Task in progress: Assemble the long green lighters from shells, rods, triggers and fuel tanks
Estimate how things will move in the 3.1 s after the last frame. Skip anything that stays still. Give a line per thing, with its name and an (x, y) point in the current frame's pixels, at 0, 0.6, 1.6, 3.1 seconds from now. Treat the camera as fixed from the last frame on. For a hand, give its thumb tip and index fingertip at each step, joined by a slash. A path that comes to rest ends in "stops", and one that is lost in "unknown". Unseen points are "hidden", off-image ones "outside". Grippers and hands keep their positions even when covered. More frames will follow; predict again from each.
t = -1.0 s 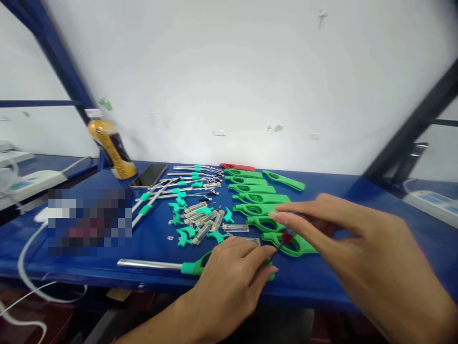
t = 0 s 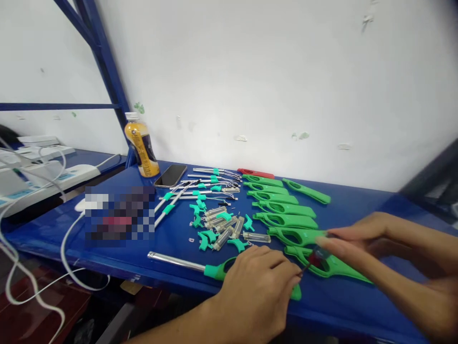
red-handled screwdriver: (318, 259) (319, 258) (320, 259) (329, 251)
left hand: (297, 278)/(301, 280) (294, 276)/(304, 285) (293, 274)/(303, 285) (289, 272)/(304, 282)

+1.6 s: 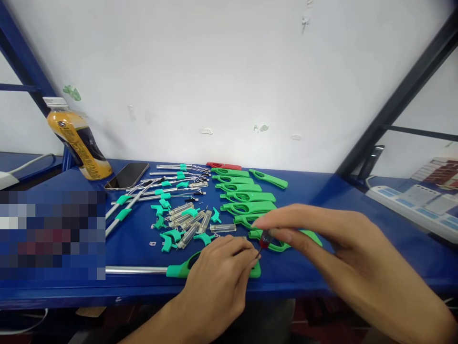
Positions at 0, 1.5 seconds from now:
red-handled screwdriver: (264, 242) (273, 233)
right hand: (272, 228)/(255, 227) (272, 231)/(259, 218)

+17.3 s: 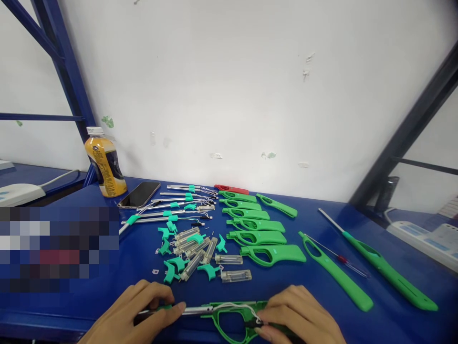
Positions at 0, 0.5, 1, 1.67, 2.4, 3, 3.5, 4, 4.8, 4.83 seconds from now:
teal plastic trigger: hidden hidden hidden (240, 314) (245, 312) (246, 313) (246, 312) (247, 311) (250, 308) (250, 308)

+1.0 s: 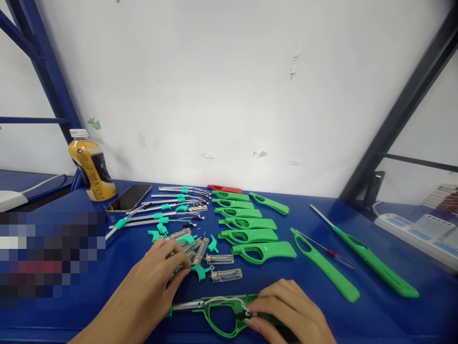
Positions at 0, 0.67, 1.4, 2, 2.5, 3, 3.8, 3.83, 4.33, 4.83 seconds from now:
open green lighter shell half: hidden (248, 313) (251, 314) (251, 312) (251, 308) stops
teal plastic trigger: hidden (230, 314) (234, 311) (235, 312) (236, 311) (237, 310) (240, 307) stops
left hand: (185, 261)/(187, 271) (206, 296)/(214, 308) (211, 296)/(221, 309) (217, 294)/(222, 311) (215, 293)/(222, 310) (217, 294)/(223, 312) (213, 293)/(228, 302) (213, 293)/(228, 302) (207, 293)/(226, 300) (211, 296)/(226, 302)

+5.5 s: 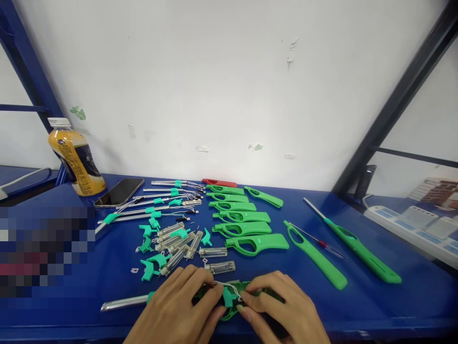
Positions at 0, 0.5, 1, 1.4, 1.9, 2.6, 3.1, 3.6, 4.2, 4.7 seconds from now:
left hand: (213, 301)/(223, 293) (187, 301)/(202, 285) unknown
right hand: (246, 303)/(246, 310) (240, 309)/(240, 294) (240, 307)/(240, 296) (240, 305)/(239, 296) (240, 307)/(240, 296) (239, 306)/(240, 297) (238, 306)/(240, 297) (238, 306)/(239, 297) (240, 299)/(237, 290) (241, 284)/(231, 283)

